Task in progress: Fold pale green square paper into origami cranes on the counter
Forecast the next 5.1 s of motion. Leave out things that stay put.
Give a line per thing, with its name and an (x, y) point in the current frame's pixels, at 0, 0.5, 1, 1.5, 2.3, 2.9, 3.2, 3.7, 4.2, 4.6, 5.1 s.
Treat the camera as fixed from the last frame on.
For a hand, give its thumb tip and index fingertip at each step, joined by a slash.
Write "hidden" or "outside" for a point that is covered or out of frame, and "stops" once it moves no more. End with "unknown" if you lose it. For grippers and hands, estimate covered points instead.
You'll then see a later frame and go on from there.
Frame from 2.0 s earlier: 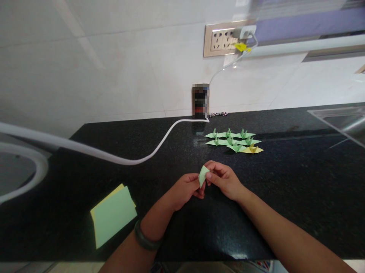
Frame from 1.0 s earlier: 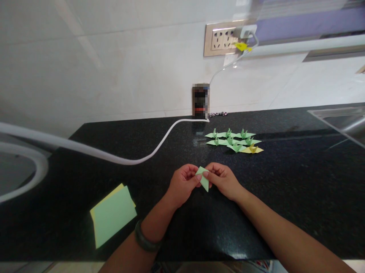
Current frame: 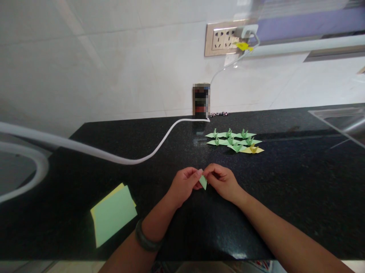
pale green folded origami paper: (203, 181) (203, 181) (203, 178) (203, 179) (203, 181) (202, 182) (204, 181) (203, 170) (201, 171) (199, 172) (207, 174)
left hand: (202, 172)/(203, 177) (202, 173)/(203, 178) (200, 171)/(203, 179) (200, 172)/(204, 181) (200, 173)/(203, 181) (199, 173)/(199, 184) (200, 172)/(202, 182) (203, 177)/(205, 179) (193, 167)/(194, 170) (192, 165)/(193, 170) (200, 171)/(202, 173)
right hand: (206, 175)/(204, 177) (203, 173)/(203, 177) (205, 171)/(204, 174) (206, 172)/(206, 176) (204, 173)/(204, 178) (204, 176)/(203, 182) (206, 172)/(206, 180) (205, 173)/(204, 168) (206, 174)/(209, 179) (203, 176)/(203, 179) (201, 177)/(205, 176)

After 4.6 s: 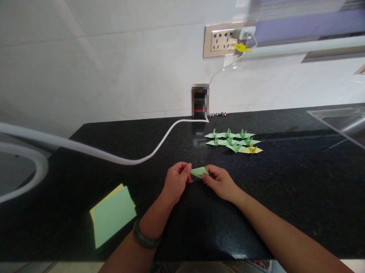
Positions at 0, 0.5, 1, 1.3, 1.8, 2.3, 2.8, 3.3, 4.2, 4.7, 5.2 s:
pale green folded origami paper: (198, 172) (206, 174) (201, 178) (201, 178) (201, 180) (200, 180) (200, 179) (200, 179) (199, 179) (201, 182) (200, 173)
left hand: (191, 165)/(192, 170) (199, 171)/(201, 173) (202, 174)/(203, 173) (201, 176)/(203, 172) (200, 175)/(203, 172) (199, 175)/(202, 172) (199, 173)/(202, 172) (198, 173)/(202, 172) (197, 172)/(201, 172) (201, 177)/(203, 172) (203, 175)/(203, 174)
right hand: (202, 176)/(203, 179) (200, 177)/(204, 176) (203, 174)/(208, 184) (204, 171)/(206, 182) (203, 173)/(202, 173) (203, 173)/(202, 174) (204, 174)/(200, 172) (204, 174)/(198, 167) (204, 177)/(197, 172) (207, 173)/(205, 176) (208, 168)/(207, 168)

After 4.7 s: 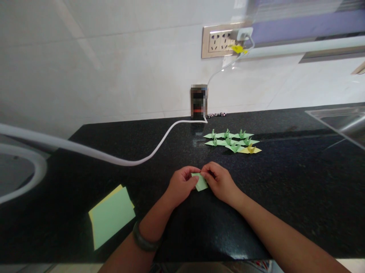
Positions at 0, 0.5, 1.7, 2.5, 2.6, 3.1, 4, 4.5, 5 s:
pale green folded origami paper: (200, 182) (198, 174) (200, 171) (200, 168) (199, 176) (203, 169) (201, 174) (198, 172) (203, 179)
left hand: (200, 177)/(201, 173) (201, 175)/(201, 175) (202, 179)/(203, 173) (201, 175)/(201, 175) (200, 174)/(200, 173) (196, 170)/(199, 167) (199, 174)/(200, 174) (196, 171)/(197, 172) (203, 177)/(202, 178)
right hand: (205, 173)/(203, 176) (207, 168)/(206, 168) (206, 169)/(206, 170) (204, 175)/(197, 174) (207, 175)/(197, 178) (204, 173)/(201, 171) (203, 176)/(205, 173) (206, 167)/(200, 167) (202, 172)/(197, 172)

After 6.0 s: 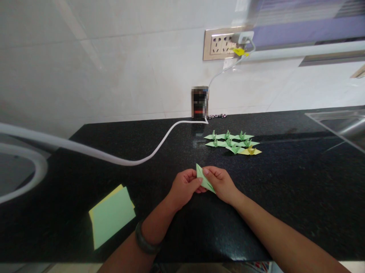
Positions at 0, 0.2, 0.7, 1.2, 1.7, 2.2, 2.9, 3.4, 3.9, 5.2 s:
pale green folded origami paper: (204, 179) (203, 183) (196, 177) (196, 177) (198, 176) (203, 171) (201, 175) (202, 179) (202, 179) (202, 182)
left hand: (204, 178)/(204, 180) (203, 175)/(204, 179) (194, 170)/(194, 178) (195, 171)/(194, 170) (194, 170)/(194, 171) (200, 172)/(196, 175) (206, 180)/(204, 169) (207, 183)/(206, 173) (207, 183)/(207, 176) (209, 186)/(205, 172)
right hand: (204, 171)/(200, 178) (202, 174)/(196, 177) (200, 176)/(203, 184) (199, 178)/(203, 184) (204, 173)/(205, 178) (203, 174)/(205, 172) (204, 173)/(204, 177) (206, 171)/(204, 172) (209, 170)/(205, 173) (204, 174)/(203, 178)

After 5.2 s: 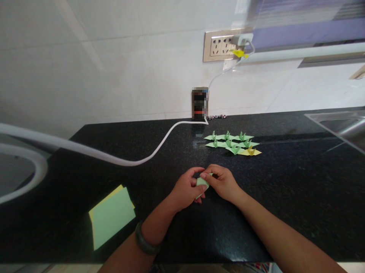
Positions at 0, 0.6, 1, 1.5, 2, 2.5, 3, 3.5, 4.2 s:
left hand: (209, 187)/(205, 172) (208, 187)/(206, 173) (208, 186)/(206, 174) (204, 178)/(206, 178) (204, 177)/(203, 173) (202, 176)/(203, 173) (202, 176)/(204, 172) (203, 178)/(204, 172) (204, 179)/(207, 177)
right hand: (204, 174)/(203, 179) (204, 174)/(206, 178) (212, 163)/(213, 170) (203, 175)/(202, 177) (206, 172)/(204, 177) (203, 176)/(200, 181) (204, 176)/(199, 180) (203, 180)/(202, 181) (205, 170)/(206, 175)

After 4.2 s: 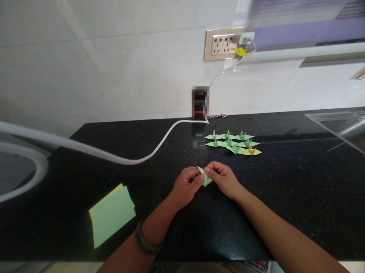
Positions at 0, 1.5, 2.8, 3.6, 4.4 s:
pale green folded origami paper: (205, 177) (202, 176) (199, 175) stops
left hand: (205, 178)/(207, 176) (201, 174)/(202, 177) (197, 171)/(198, 174) (199, 172)/(200, 175) (195, 169)/(197, 171)
right hand: (206, 169)/(206, 174) (203, 177)/(201, 174) (201, 184)/(196, 179) (201, 179)/(196, 176) (204, 186)/(197, 167)

